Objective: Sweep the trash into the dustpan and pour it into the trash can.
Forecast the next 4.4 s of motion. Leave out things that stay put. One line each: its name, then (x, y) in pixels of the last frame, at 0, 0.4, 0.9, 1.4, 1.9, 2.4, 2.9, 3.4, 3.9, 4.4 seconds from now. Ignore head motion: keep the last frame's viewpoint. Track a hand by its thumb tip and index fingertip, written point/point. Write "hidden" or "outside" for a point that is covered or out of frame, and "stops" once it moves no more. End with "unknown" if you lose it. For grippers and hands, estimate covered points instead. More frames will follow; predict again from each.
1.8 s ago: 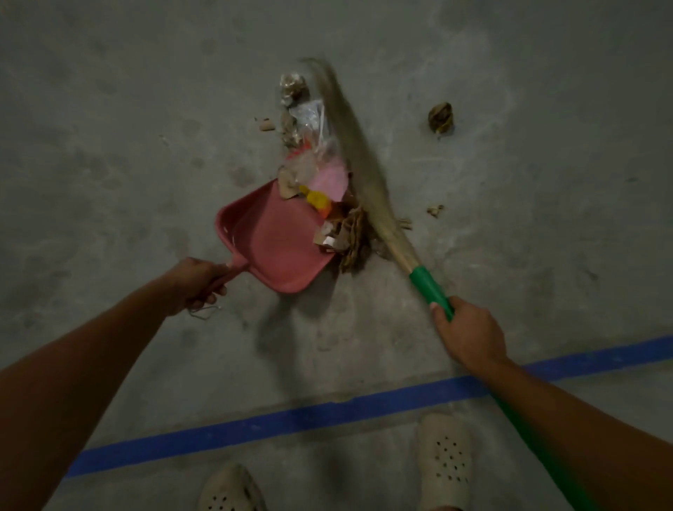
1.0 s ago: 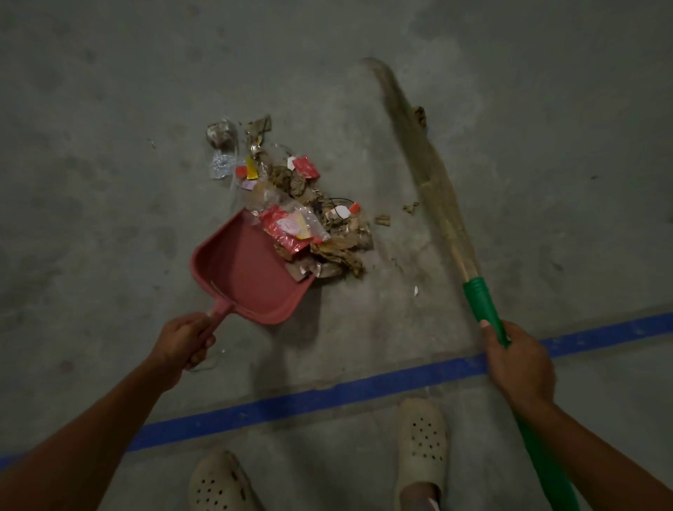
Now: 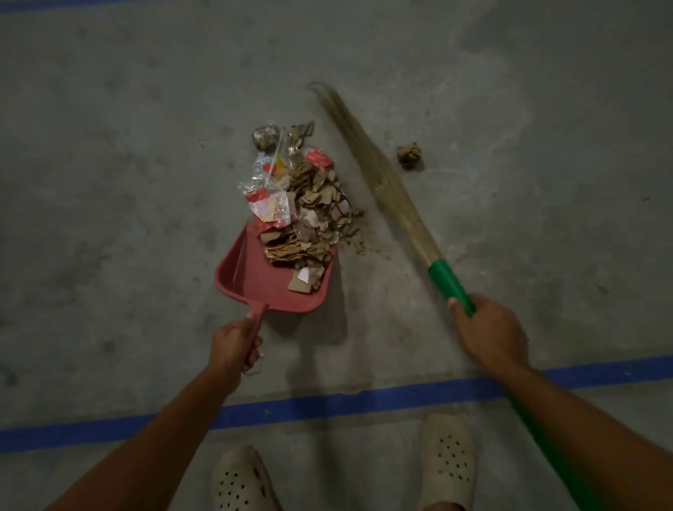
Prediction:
pink plastic dustpan: (271, 268) (260, 245) (296, 247) (378, 312) hidden hidden hidden hidden hidden hidden
grass broom with green handle: (433, 261) (386, 234) (417, 302) outside hidden hidden hidden hidden hidden hidden
pile of cardboard and paper scraps: (307, 216) (294, 207) (294, 220) (343, 198) hidden hidden hidden hidden hidden hidden
left hand: (251, 315)/(259, 330) (228, 276)/(233, 294) (263, 286)/(269, 305) outside unknown
right hand: (454, 298)/(462, 311) (414, 263)/(429, 270) (462, 350)/(470, 333) unknown

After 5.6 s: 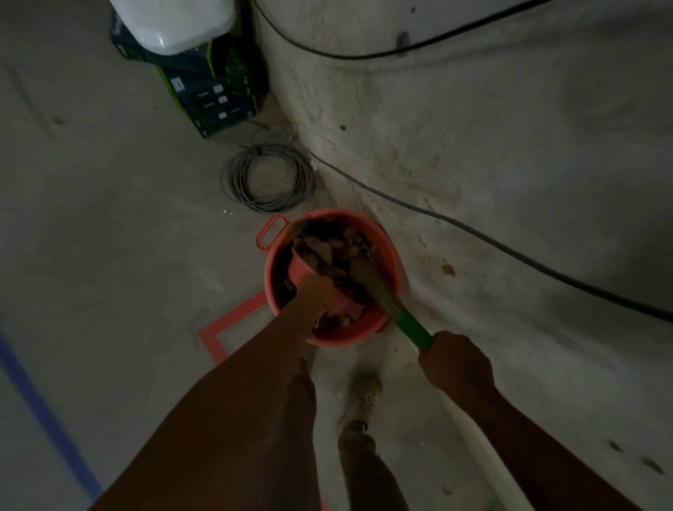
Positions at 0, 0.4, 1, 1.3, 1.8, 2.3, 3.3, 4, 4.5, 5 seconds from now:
pink plastic dustpan: (324, 287) (309, 304) (342, 359) (362, 402) outside hidden outside outside outside outside
grass broom with green handle: (397, 312) (449, 339) (515, 407) (513, 460) outside outside outside outside outside outside
left hand: (342, 288)/(333, 289) (320, 310)/(318, 309) (342, 363)/(343, 375) (355, 412)/(350, 449) outside outside outside outside outside outside
right hand: (422, 344)/(433, 351) (487, 380)/(497, 385) (559, 458)/(567, 461) outside outside outside outside outside outside outside

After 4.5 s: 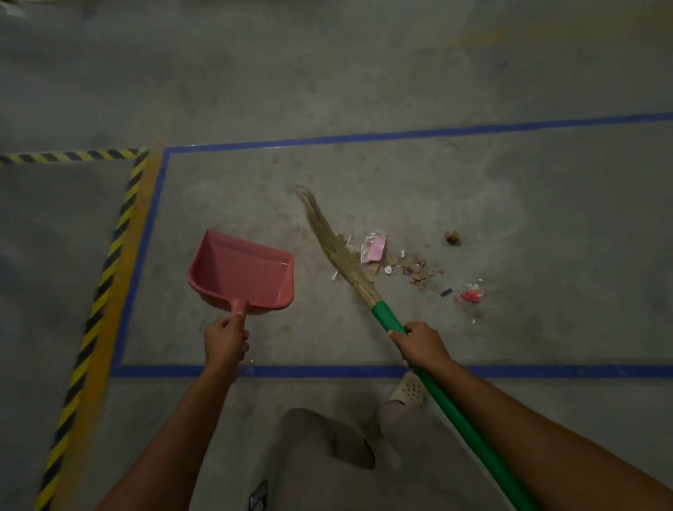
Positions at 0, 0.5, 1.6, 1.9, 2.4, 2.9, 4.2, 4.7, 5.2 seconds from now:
pink plastic dustpan: (243, 274) (283, 247) (376, 284) (393, 313) (430, 309) (430, 308) (430, 312) (424, 324) (414, 298)
grass broom with green handle: (375, 302) (332, 283) (437, 333) (490, 341) (488, 364) (473, 386) (478, 386) (458, 393) (473, 346)
crumpled brown paper ball: (452, 238) (452, 238) (452, 238) (452, 238) (452, 238) (425, 242) stops
pink and clear plastic wrapper: (374, 248) (374, 248) (471, 290) (477, 294) (468, 301) hidden (437, 302) (431, 312) (429, 286)
left hand: (243, 301)/(242, 325) (270, 272)/(270, 277) (352, 296)/(351, 301) (372, 317)/(367, 324) (409, 313)/(403, 319) (408, 314)/(406, 319) (405, 318)/(402, 323) (402, 338)/(398, 344) (393, 319)/(392, 324)
right hand: (388, 330)/(398, 344) (332, 300)/(333, 312) (430, 351)/(420, 361) (481, 366)/(483, 370) (493, 397)/(500, 394) (476, 434)/(489, 418) (477, 410)/(475, 423) (461, 415)/(461, 428) (474, 366)/(474, 380)

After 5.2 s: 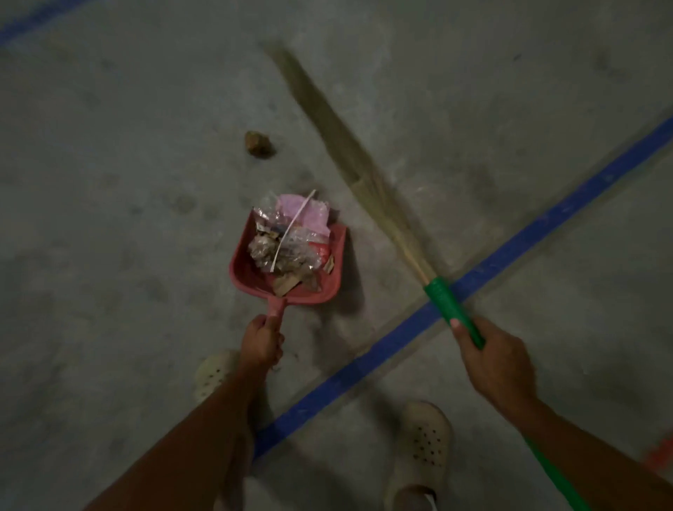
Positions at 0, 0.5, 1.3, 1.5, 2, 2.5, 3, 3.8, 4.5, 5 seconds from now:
pink plastic dustpan: (288, 256) (217, 191) (181, 140) (95, 27) hidden hidden hidden hidden hidden outside
grass broom with green handle: (431, 280) (328, 173) (298, 244) (333, 283) hidden hidden hidden hidden hidden outside
crumpled brown paper ball: (258, 143) (258, 143) (198, 144) (185, 82) outside hidden hidden hidden outside hidden
pink and clear plastic wrapper: (304, 216) (255, 172) (216, 189) (205, 159) hidden hidden hidden hidden outside outside
left hand: (273, 318)/(275, 331) (176, 235)/(174, 245) (160, 209)/(152, 237) (25, 184)/(7, 245) unknown
right hand: (456, 321)/(466, 343) (349, 194)/(365, 214) (328, 291)/(353, 331) (400, 421)/outside unknown

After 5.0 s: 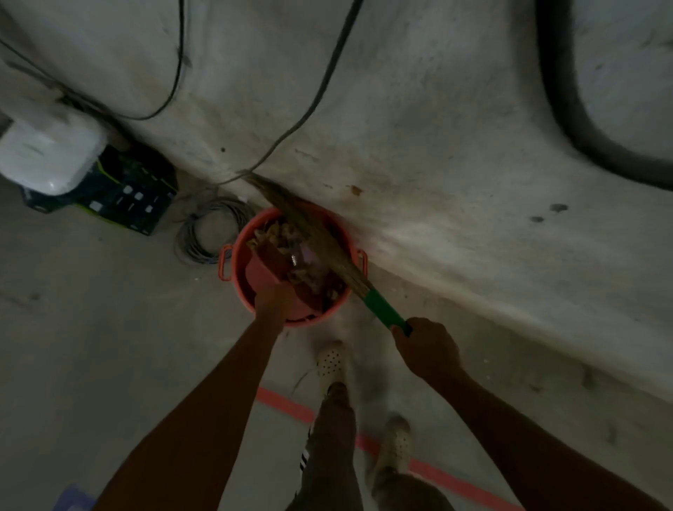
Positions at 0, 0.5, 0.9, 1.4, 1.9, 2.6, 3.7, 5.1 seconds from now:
pink plastic dustpan: (284, 278) (271, 313) (323, 380) (307, 389) (278, 398) (274, 437) (392, 412) (216, 336)
grass broom with green handle: (368, 295) (409, 399) (446, 495) (347, 391) (358, 456) outside (406, 487) (322, 425)
left hand: (300, 276)/(277, 282) (277, 344)/(266, 343) (297, 431)/(298, 443) (283, 419)/(279, 424) (252, 423)/(250, 424) (253, 460)/(243, 470) (372, 410)/(364, 416) (232, 363)/(232, 367)
right hand: (394, 325)/(405, 340) (431, 445)/(439, 471) outside (349, 417)/(345, 431) (349, 481)/(335, 495) outside outside (328, 470)/(333, 488)

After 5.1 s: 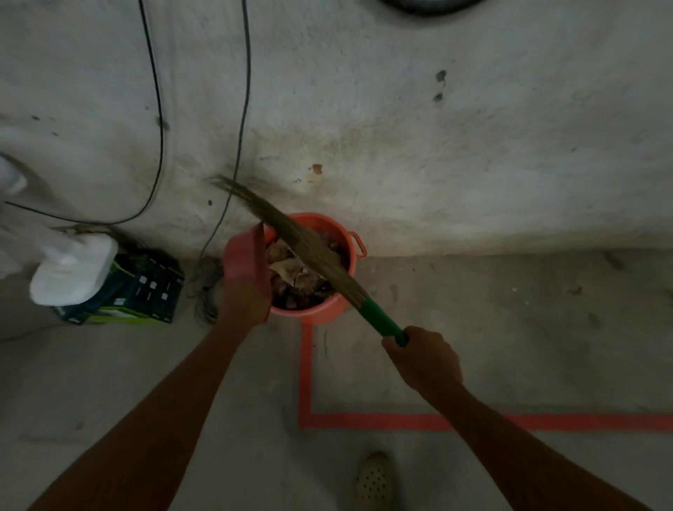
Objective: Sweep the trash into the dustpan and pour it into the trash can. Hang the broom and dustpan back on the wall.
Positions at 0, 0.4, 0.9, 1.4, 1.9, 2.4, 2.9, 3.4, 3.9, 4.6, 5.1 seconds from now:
pink plastic dustpan: (246, 263) (239, 283) (245, 453) (274, 400) (299, 383) (326, 395) (291, 283) (229, 243) (225, 283) outside hidden
grass broom with green handle: (362, 302) (457, 352) (458, 497) (375, 439) (359, 440) (418, 496) (381, 390) (329, 327) (341, 378) outside hidden
left hand: (267, 287)/(269, 289) (242, 345)/(235, 332) (241, 489)/outside (247, 420)/(242, 430) (273, 400)/(270, 410) (296, 422)/(293, 439) (258, 304)/(251, 322) (238, 263)/(232, 258) (219, 328)/(208, 325) outside unknown
right hand: (385, 337)/(399, 353) (494, 426)/(494, 461) outside (387, 456)/(398, 483) (373, 461)/(385, 478) outside (396, 434)/(405, 451) (342, 357)/(355, 377) (353, 433)/(357, 473) outside unknown

